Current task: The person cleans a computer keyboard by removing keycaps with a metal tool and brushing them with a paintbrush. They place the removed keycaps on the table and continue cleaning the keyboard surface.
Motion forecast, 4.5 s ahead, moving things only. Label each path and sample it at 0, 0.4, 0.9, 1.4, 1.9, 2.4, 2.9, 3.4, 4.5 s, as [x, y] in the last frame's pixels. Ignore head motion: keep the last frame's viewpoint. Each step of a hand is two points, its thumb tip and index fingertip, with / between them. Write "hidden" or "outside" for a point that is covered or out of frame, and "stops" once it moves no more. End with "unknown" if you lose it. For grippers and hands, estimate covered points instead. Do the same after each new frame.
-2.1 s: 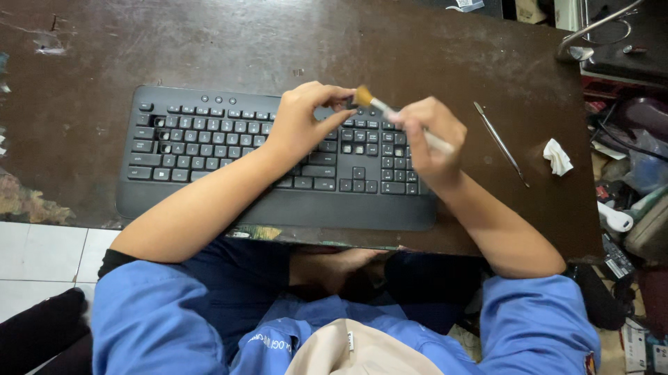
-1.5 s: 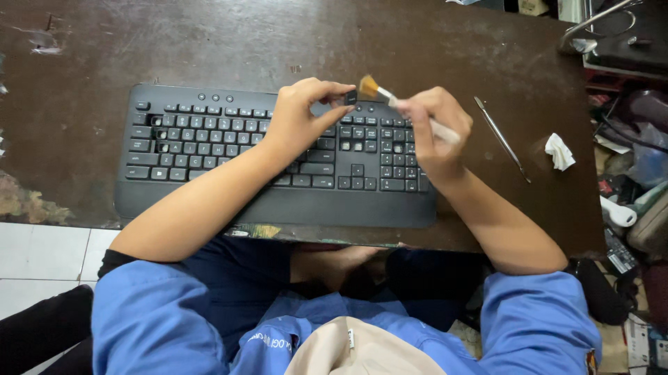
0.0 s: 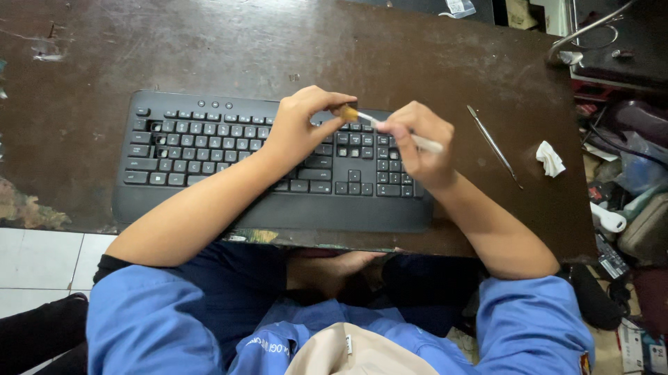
small wooden paintbrush: [392, 129] [390, 131] [402, 127] [393, 116] [381, 135] [385, 147] [395, 119] [396, 124] [381, 123]
black keycap: [351, 107] [350, 104] [348, 110] [345, 103] [356, 114] [355, 111] [342, 100] [337, 95] [339, 100]
left hand: [349, 119]/[352, 99] [348, 113]/[354, 95] [349, 118]/[351, 100] [350, 112]/[353, 92] [357, 121]/[357, 105] [358, 129]/[361, 102] [342, 108]/[348, 84] [341, 102]/[335, 59] [339, 105]/[342, 92]
right hand: [393, 122]/[382, 132] [390, 128]/[378, 134] [404, 125]/[389, 130] [387, 107]/[375, 106] [377, 133]/[366, 118] [373, 134]/[358, 123] [390, 125]/[383, 114] [398, 120]/[389, 122] [370, 133]/[370, 125]

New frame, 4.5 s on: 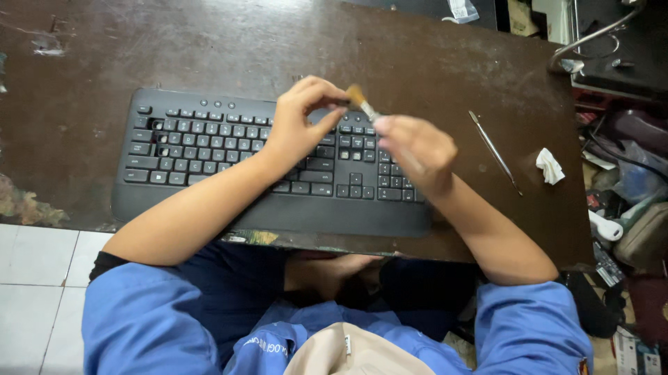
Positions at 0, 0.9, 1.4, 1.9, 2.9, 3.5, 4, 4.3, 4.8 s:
left hand: [344, 108]/[347, 96] [345, 110]/[340, 78] [346, 112]/[349, 81] [347, 110]/[347, 87] [339, 113]/[345, 68] [344, 113]/[351, 84] [344, 116]/[346, 79] stops
right hand: [375, 137]/[375, 130] [382, 129]/[376, 121] [371, 140]/[367, 134] [367, 139]/[365, 137] [380, 142]/[376, 132] [374, 142]/[369, 137] [378, 134]/[373, 136] [386, 133]/[379, 135] [392, 129]/[385, 128]

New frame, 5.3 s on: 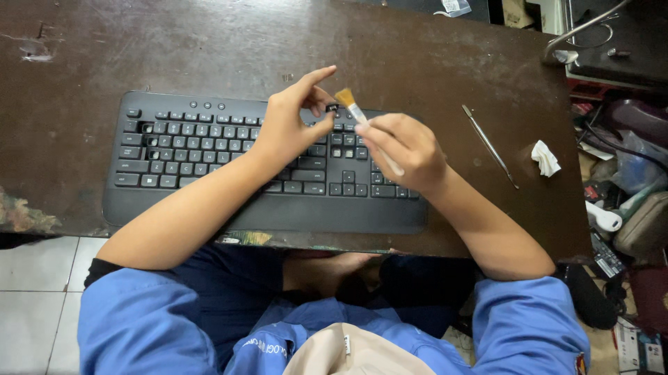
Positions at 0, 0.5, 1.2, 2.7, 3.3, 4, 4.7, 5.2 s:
small wooden paintbrush: [369, 132] [365, 138] [366, 134] [391, 136] [385, 150] [388, 156] stops
black keycap: [332, 107] [332, 108] [330, 106] [356, 128] [347, 152] hidden hidden hidden
left hand: [329, 116]/[336, 70] [329, 117]/[337, 73] [331, 115]/[336, 68] [350, 132]/[354, 127] [322, 114]/[320, 109] [334, 198]/[322, 155] [354, 196]/[333, 152] [353, 191]/[334, 154]
right hand: [366, 136]/[361, 129] [363, 140]/[356, 135] [362, 137]/[356, 133] [360, 132]/[357, 121] [346, 154]/[333, 144] [344, 160]/[342, 148] [343, 158]/[337, 147] [341, 159]/[338, 155]

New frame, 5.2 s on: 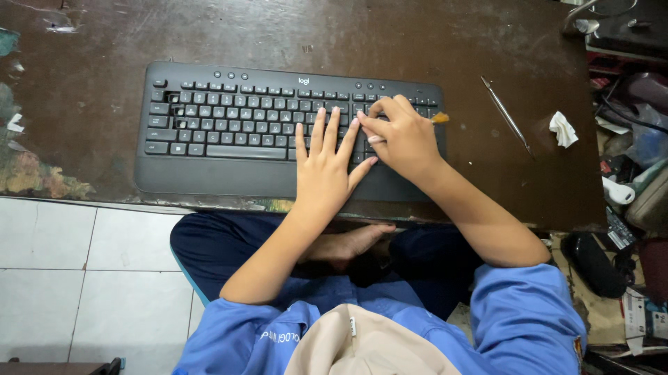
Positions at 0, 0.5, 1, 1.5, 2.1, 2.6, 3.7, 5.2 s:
small wooden paintbrush: [408, 128] [405, 134] [410, 134] [462, 97] [452, 87] stops
thin metal pry tool: [507, 116] [507, 116] [507, 116] [507, 116] [515, 114] [520, 67] [460, 151] [441, 143]
left hand: [376, 159]/[357, 122] [377, 161]/[357, 125] [384, 172]/[361, 127] [380, 176]/[383, 169] [379, 178]/[393, 158] [395, 168]/[404, 133] [371, 151]/[369, 142] [367, 151]/[368, 142]
right hand: [364, 127]/[361, 124] [366, 138]/[366, 134] [374, 131]/[363, 121] [427, 91]/[416, 80] [499, 95]/[505, 89] [519, 67]/[511, 56] [408, 146]/[408, 133] [390, 149]/[391, 142]

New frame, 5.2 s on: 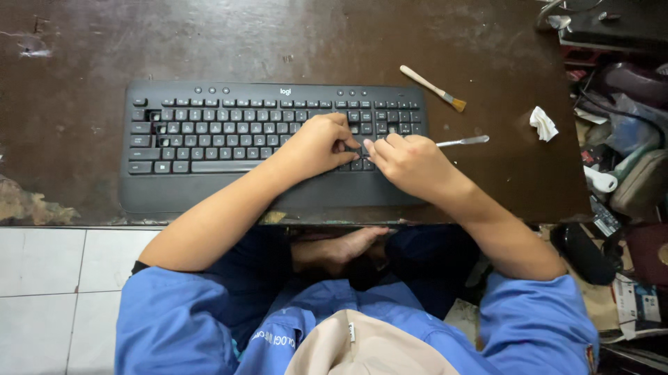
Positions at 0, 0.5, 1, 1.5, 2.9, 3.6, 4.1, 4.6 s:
thin metal pry tool: [425, 147] [424, 150] [422, 149] [411, 125] [436, 163] [428, 170] [421, 152] [417, 72]
black keycap: [355, 151] [355, 151] [354, 147] [357, 119] [363, 41] stops
black keycap: [368, 165] [368, 165] [368, 165] [368, 165] [368, 165] [368, 165] [368, 138] [375, 63]
left hand: [353, 158]/[354, 148] [354, 157]/[355, 148] [358, 159]/[357, 142] [352, 129]/[353, 86] [367, 172]/[363, 164] [366, 176]/[362, 163] [367, 146]/[366, 123] [347, 103]/[343, 76]
right hand: [375, 154]/[376, 147] [374, 154]/[371, 142] [373, 149]/[372, 139] [358, 124]/[356, 111] [385, 161]/[389, 158] [384, 171]/[384, 159] [374, 149]/[372, 128] [370, 73]/[375, 62]

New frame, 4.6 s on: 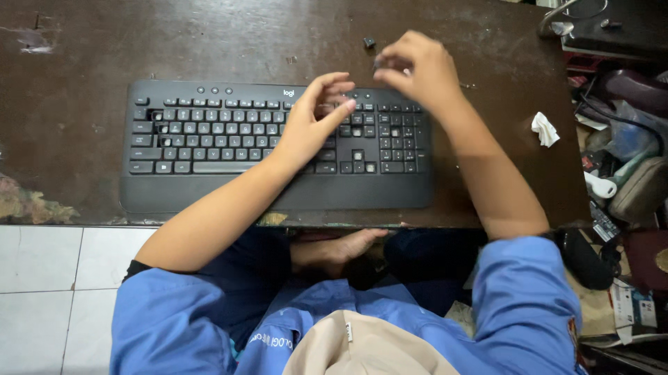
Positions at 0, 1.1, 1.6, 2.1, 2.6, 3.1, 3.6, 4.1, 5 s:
thin metal pry tool: [423, 75] [409, 56] [409, 56] [409, 56] [409, 55] [423, 77] [429, 165] [428, 162] [415, 154]
black keycap: [380, 65] [379, 47] [379, 50] stops
black keycap: [358, 167] [358, 167] [358, 167] [358, 167] [358, 167] [358, 167] [358, 167] [358, 167] [358, 142]
left hand: [352, 105]/[348, 78] [348, 106]/[356, 94] [349, 106]/[356, 95] [348, 106]/[355, 95] [349, 107]/[355, 96] [371, 176]/[373, 166] [359, 176]/[354, 162] [360, 174]/[349, 163] [365, 150]/[370, 110]
right hand: [374, 75]/[380, 64] [377, 54]/[376, 40] [375, 58]/[377, 44] [374, 60]/[377, 49] [373, 59]/[378, 47] [384, 74]/[382, 68] [380, 165]/[384, 164] [377, 167]/[386, 167] [364, 153]/[358, 141]

